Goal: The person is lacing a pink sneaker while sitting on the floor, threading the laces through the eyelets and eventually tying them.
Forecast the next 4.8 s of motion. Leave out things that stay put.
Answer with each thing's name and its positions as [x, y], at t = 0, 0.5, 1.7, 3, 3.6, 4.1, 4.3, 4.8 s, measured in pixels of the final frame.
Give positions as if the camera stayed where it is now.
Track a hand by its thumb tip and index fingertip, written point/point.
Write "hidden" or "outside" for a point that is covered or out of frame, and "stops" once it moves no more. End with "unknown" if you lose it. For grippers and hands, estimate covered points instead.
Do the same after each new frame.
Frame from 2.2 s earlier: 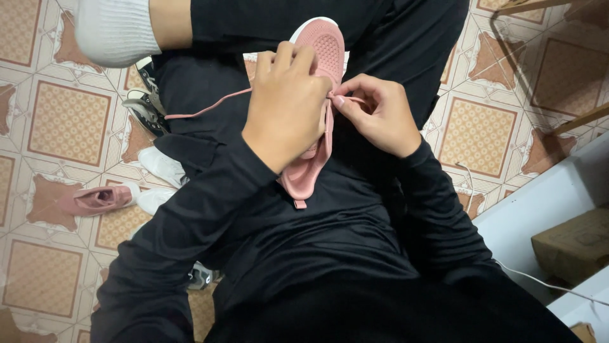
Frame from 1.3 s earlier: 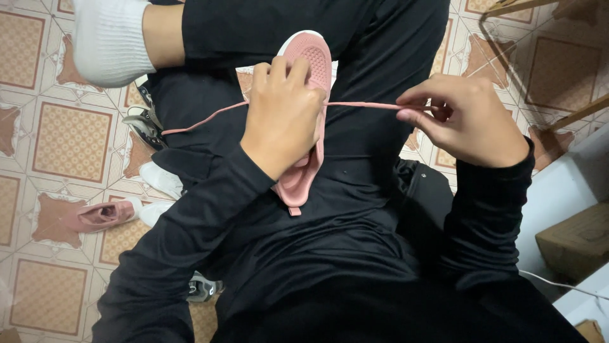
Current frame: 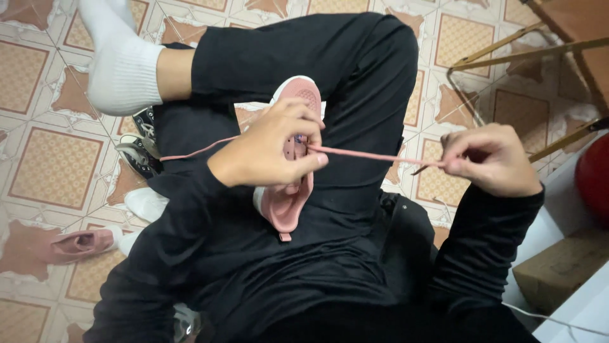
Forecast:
pink shoelace: [319, 149] [325, 179] [273, 129] [253, 137] [283, 176] [313, 140] stops
left hand: [321, 163]/[308, 158] [336, 204]/[314, 196] [179, 121]/[188, 142] [338, 163]/[344, 161] [231, 101]/[225, 99] [312, 147]/[307, 145] [312, 146]/[304, 146] [307, 147]/[300, 133]
right hand: [442, 170]/[443, 169] [439, 198]/[432, 199] [506, 128]/[481, 138] [357, 151]/[360, 154] [308, 155]/[319, 138] [311, 153]/[317, 137] [309, 152]/[316, 138] [319, 150]/[316, 142]

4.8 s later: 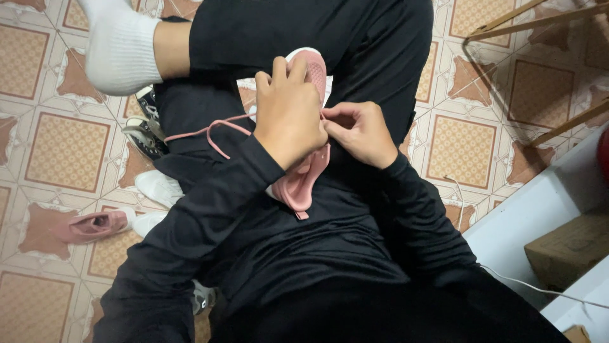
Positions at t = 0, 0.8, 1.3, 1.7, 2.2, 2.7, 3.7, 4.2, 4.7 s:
left hand: [313, 122]/[307, 106] [321, 121]/[310, 104] [322, 118]/[312, 104] [319, 119]/[309, 103] [315, 110]/[306, 98] [319, 112]/[312, 103] [314, 108]/[308, 102] [313, 108]/[302, 101] [308, 113]/[299, 105]
right hand: [326, 125]/[323, 116] [329, 124]/[322, 115] [329, 124]/[322, 115] [328, 125]/[321, 117] [324, 126]/[319, 116] [326, 122]/[321, 111] [326, 112]/[324, 112] [339, 112]/[337, 113] [360, 112]/[356, 112]

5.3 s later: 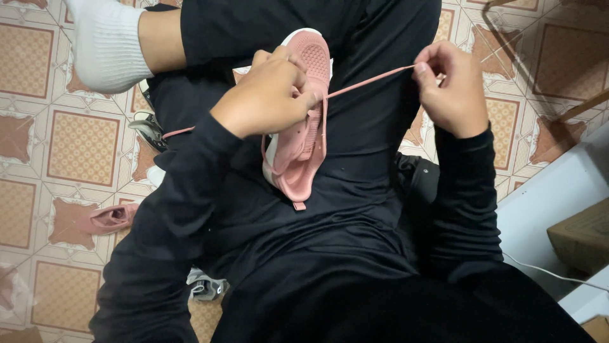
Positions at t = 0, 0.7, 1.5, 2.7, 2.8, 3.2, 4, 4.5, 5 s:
left hand: [310, 97]/[295, 105] [297, 87]/[285, 114] [294, 99]/[285, 116] [320, 115]/[321, 105] [325, 115]/[325, 107] [325, 118]/[316, 116] [317, 132]/[307, 130] [329, 112]/[326, 111] [322, 116]/[319, 110]
right hand: [424, 70]/[418, 67] [470, 56]/[464, 53] [337, 96]/[342, 95] [450, 44]/[449, 58] [447, 48]/[447, 59] [391, 74]/[390, 59] [355, 87]/[362, 90] [382, 78]/[386, 79] [402, 67]/[404, 73]

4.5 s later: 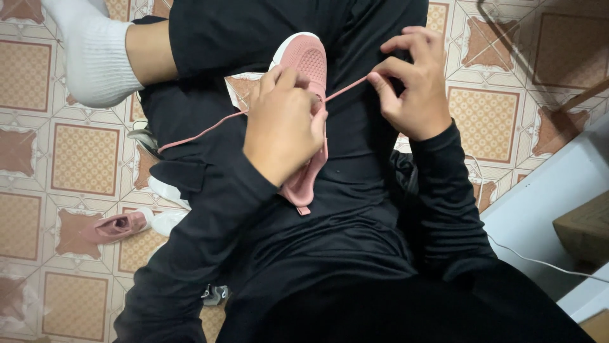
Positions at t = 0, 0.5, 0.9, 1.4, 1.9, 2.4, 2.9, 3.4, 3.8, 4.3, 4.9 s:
left hand: [321, 114]/[317, 113] [314, 118]/[311, 112] [307, 128]/[309, 125] [308, 125]/[309, 112] [305, 128]/[305, 120] [313, 112]/[312, 104] [313, 112]/[315, 105] [307, 113]/[310, 107] [310, 109]/[309, 104] [309, 105]/[309, 103] [306, 101]/[306, 97]
right hand: [373, 76]/[378, 77] [393, 63]/[396, 69] [395, 61]/[397, 66] [401, 47]/[405, 55] [399, 55]/[399, 57] [401, 57]/[402, 58] [429, 38]/[432, 51] [428, 45]/[431, 55] [435, 48]/[442, 58] [445, 50]/[449, 60] [463, 45]/[467, 56]

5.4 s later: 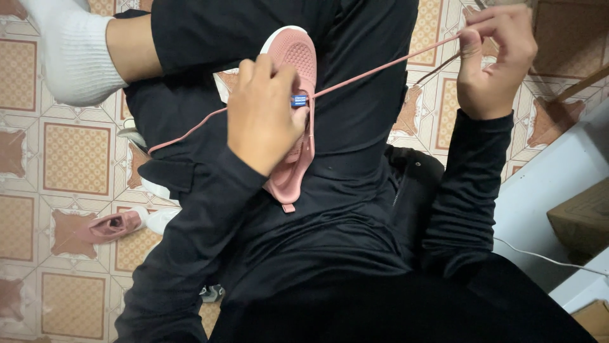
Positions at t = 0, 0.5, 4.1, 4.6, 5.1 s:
pink sneaker: [289, 115] [282, 115] hidden hidden [187, 150]
pink shoelace: [314, 96] [306, 97] hidden hidden [214, 95]
left hand: [297, 100]/[290, 85] [262, 102]/[254, 113] unknown
right hand: [464, 26]/[466, 41] [391, 80]/[391, 76] unknown

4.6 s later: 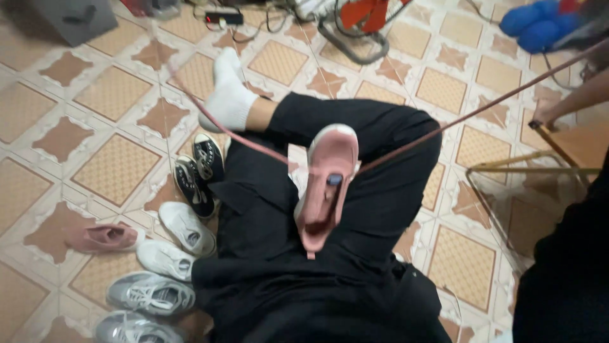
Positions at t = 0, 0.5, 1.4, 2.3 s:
pink shoelace: hidden [326, 154] [339, 156] [340, 156]

